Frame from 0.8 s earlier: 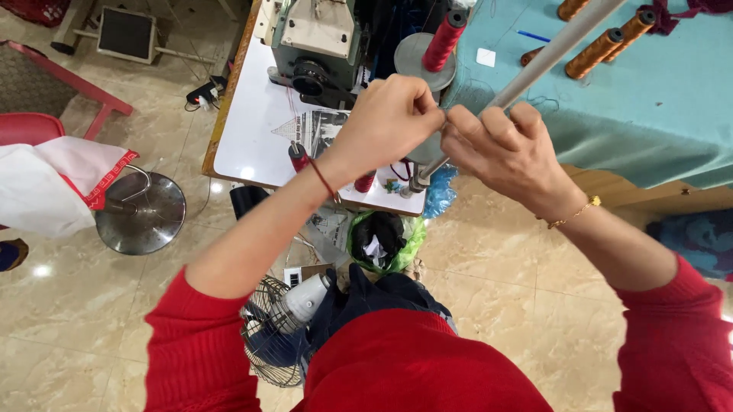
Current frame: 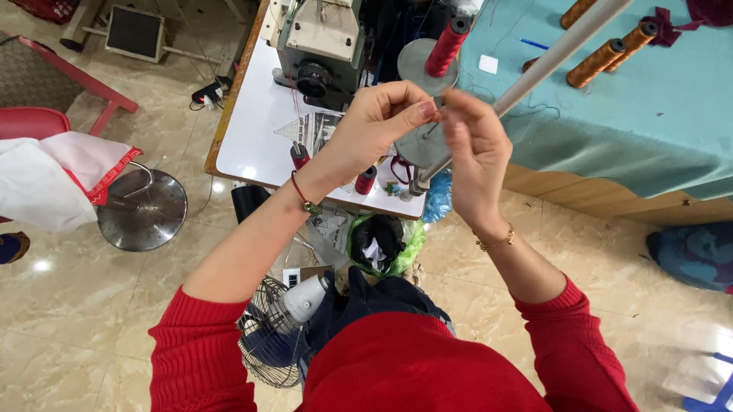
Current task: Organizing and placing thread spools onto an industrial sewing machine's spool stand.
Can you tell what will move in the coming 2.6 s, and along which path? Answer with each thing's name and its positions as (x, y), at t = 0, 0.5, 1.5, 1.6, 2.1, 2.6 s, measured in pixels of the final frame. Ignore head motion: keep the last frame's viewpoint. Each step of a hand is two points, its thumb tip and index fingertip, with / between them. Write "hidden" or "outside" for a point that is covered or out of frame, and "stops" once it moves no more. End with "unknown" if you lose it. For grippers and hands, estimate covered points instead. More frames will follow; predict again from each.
left hand: (433, 107)/(433, 120) (419, 97)/(403, 116) (453, 243)/(446, 224) (501, 277)/(500, 265) (572, 189)/(577, 161) (553, 76)/(562, 35)
right hand: (449, 118)/(443, 101) (484, 134)/(479, 139) (579, 211)/(576, 193) (620, 216)/(619, 200) (697, 210)/(713, 191) (671, 33)/outside

